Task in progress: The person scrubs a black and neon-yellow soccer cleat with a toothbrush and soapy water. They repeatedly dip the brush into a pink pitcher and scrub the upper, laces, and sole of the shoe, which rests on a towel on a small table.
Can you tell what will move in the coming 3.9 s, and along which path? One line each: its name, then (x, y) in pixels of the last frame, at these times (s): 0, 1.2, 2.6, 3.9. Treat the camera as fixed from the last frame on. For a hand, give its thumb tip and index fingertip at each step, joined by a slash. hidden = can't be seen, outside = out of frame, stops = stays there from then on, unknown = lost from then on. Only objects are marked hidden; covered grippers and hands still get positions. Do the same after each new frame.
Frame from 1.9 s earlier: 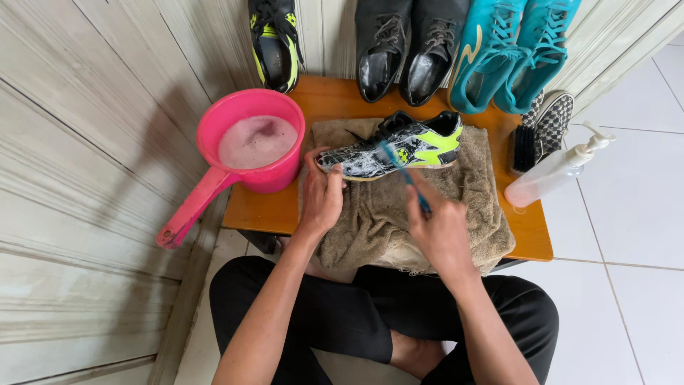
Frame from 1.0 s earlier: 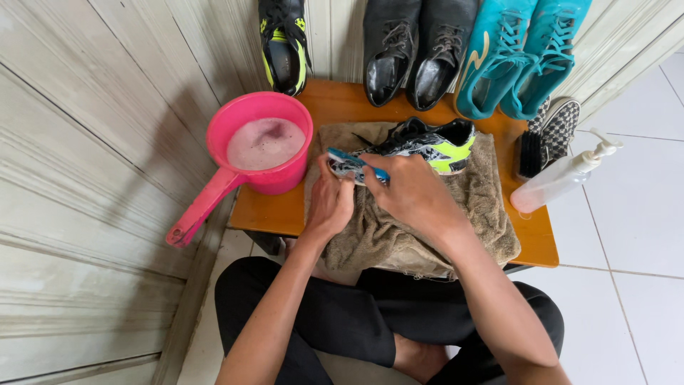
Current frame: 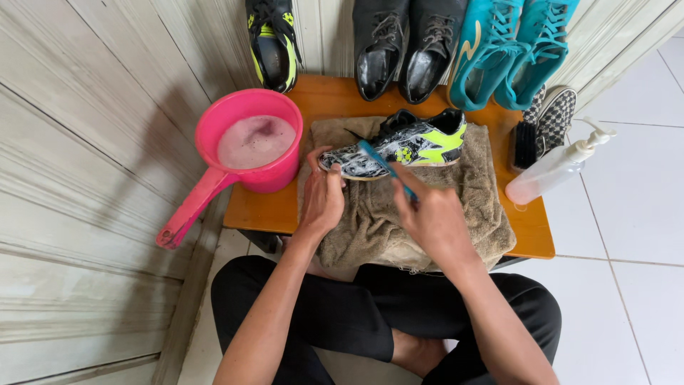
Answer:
blue toothbrush: (387, 169) (405, 183) (413, 168) (422, 164)
left hand: (334, 165)/(329, 147) (329, 166)/(322, 148) (348, 161)/(319, 146) (344, 169)/(322, 153)
right hand: (395, 188)/(389, 173) (409, 203)/(403, 185) (417, 190)/(415, 171) (427, 181)/(421, 167)

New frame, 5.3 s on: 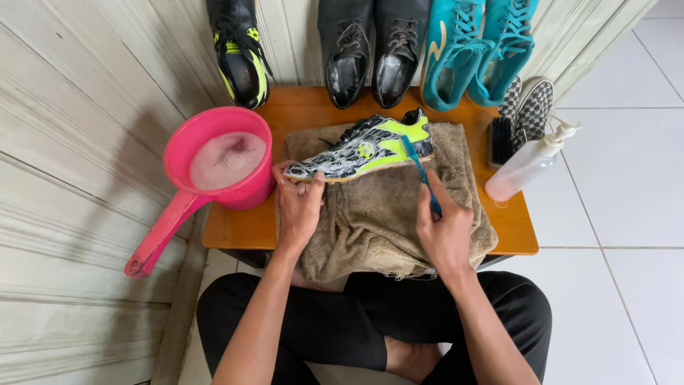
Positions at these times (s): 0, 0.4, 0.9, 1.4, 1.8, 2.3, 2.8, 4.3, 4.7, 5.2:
blue toothbrush: (421, 173) (411, 180) (396, 176) (381, 183) (387, 185) (398, 173) (391, 154) (444, 151) stops
right hand: (423, 192)/(423, 175) (418, 197)/(415, 181) (401, 193)/(394, 176) (386, 201)/(380, 184) (391, 204)/(386, 188) (401, 190)/(398, 173) (401, 170)/(398, 159) (443, 167)/(443, 151) (447, 178)/(444, 161) (443, 173)/(441, 158)

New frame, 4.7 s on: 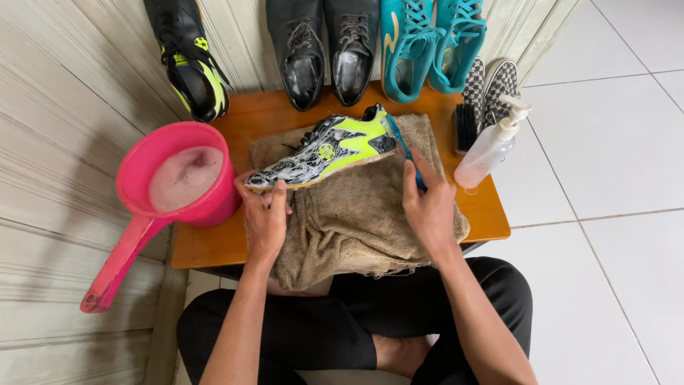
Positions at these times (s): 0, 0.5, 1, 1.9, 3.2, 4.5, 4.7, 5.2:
blue toothbrush: (406, 151) (405, 147) (399, 158) (406, 159) (376, 165) (395, 162) (393, 162) (409, 152)
left hand: (281, 182)/(260, 172) (283, 183)/(260, 171) (277, 176)/(257, 169) (276, 172)/(257, 168) (277, 165)/(258, 165) (277, 177)/(259, 171) (284, 181)/(263, 174) (286, 191)/(261, 174)
right hand: (411, 169)/(407, 152) (407, 165)/(404, 149) (401, 176)/(400, 159) (410, 178)/(409, 163) (380, 186)/(378, 169) (399, 179)/(398, 164) (396, 180)/(395, 162) (411, 170)/(410, 151)

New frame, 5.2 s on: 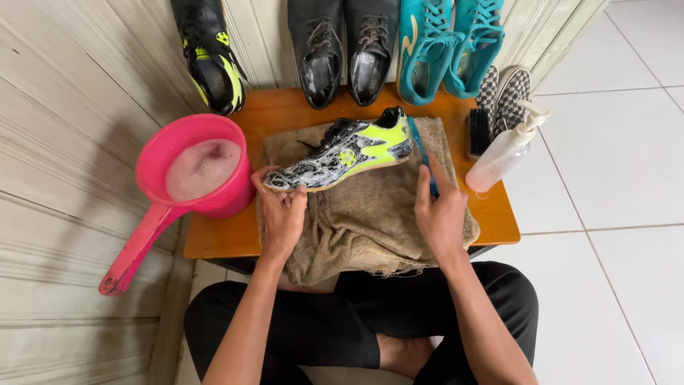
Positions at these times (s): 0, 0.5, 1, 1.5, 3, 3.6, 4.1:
black and neon-yellow soccer cleat: (342, 153) (341, 157) (346, 174) (338, 176) (338, 153) (346, 161) (340, 159)
blue toothbrush: (423, 155) (436, 158) (434, 171) (436, 171) (407, 179) (366, 187) (355, 177)
left hand: (299, 189)/(275, 171) (301, 194)/(270, 168) (381, 193)/(385, 174) (411, 165)/(404, 164) (340, 210)/(340, 190) (297, 187)/(304, 176) (289, 168)/(286, 147)
right hand: (425, 173)/(425, 155) (437, 175)/(439, 162) (431, 183)/(428, 171) (437, 185)/(431, 171) (417, 200)/(412, 182) (373, 206)/(366, 182) (363, 195)/(357, 178)

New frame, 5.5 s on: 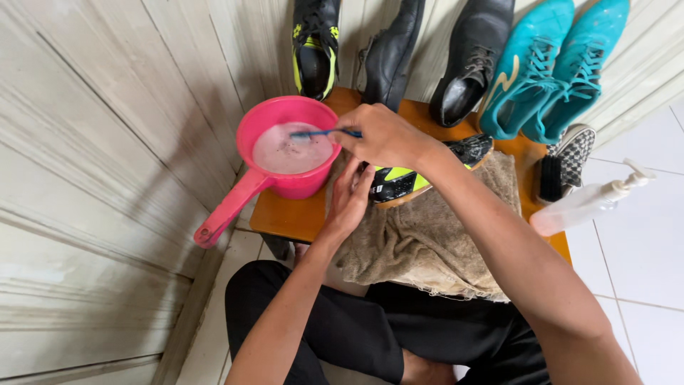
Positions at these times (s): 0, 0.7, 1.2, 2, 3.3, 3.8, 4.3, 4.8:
blue toothbrush: (325, 133) (425, 193) (395, 184) (406, 214) (403, 199) (439, 188) (460, 183) (458, 195)
left hand: (370, 167)/(368, 148) (369, 170)/(376, 159) (364, 168)/(380, 159) (367, 169)/(379, 161) (363, 167)/(377, 162) (375, 178)/(378, 164) (384, 172)/(389, 149) (380, 167)/(379, 136)
right hand: (329, 135)/(325, 138) (434, 215)/(428, 202) (412, 204)/(407, 191) (421, 237)/(419, 234) (413, 217)/(408, 213) (440, 211)/(438, 208) (462, 198)/(454, 189) (461, 216)/(460, 197)

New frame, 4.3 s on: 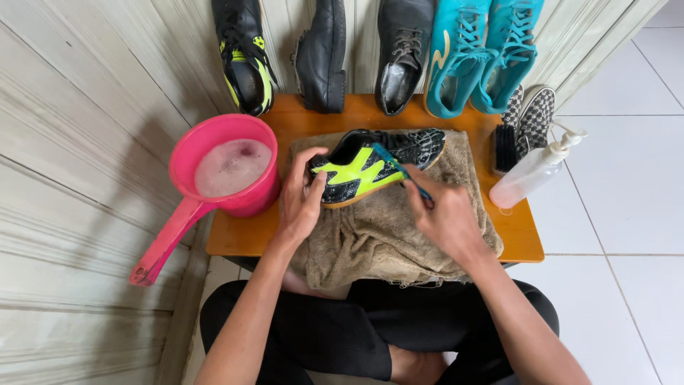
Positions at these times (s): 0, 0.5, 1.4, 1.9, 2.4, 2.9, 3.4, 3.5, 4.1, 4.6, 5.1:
blue toothbrush: (402, 171) (404, 183) (372, 192) (395, 191) (421, 182) (420, 181) (436, 175) (420, 179) (439, 176) (427, 179) (387, 195)
left hand: (324, 174)/(326, 150) (318, 171)/(312, 139) (315, 165)/(312, 142) (314, 166)/(310, 143) (315, 167)/(311, 143) (316, 166)/(312, 143) (319, 171)/(316, 146) (320, 173)/(318, 148) (315, 164)/(311, 143) stops
right hand: (405, 186)/(398, 178) (411, 204)/(407, 185) (378, 211)/(373, 195) (402, 211)/(398, 192) (427, 202)/(424, 187) (424, 200)/(418, 187) (436, 194)/(434, 179) (422, 196)/(418, 184) (443, 194)/(441, 175) (429, 196)/(426, 180) (393, 212)/(390, 198)

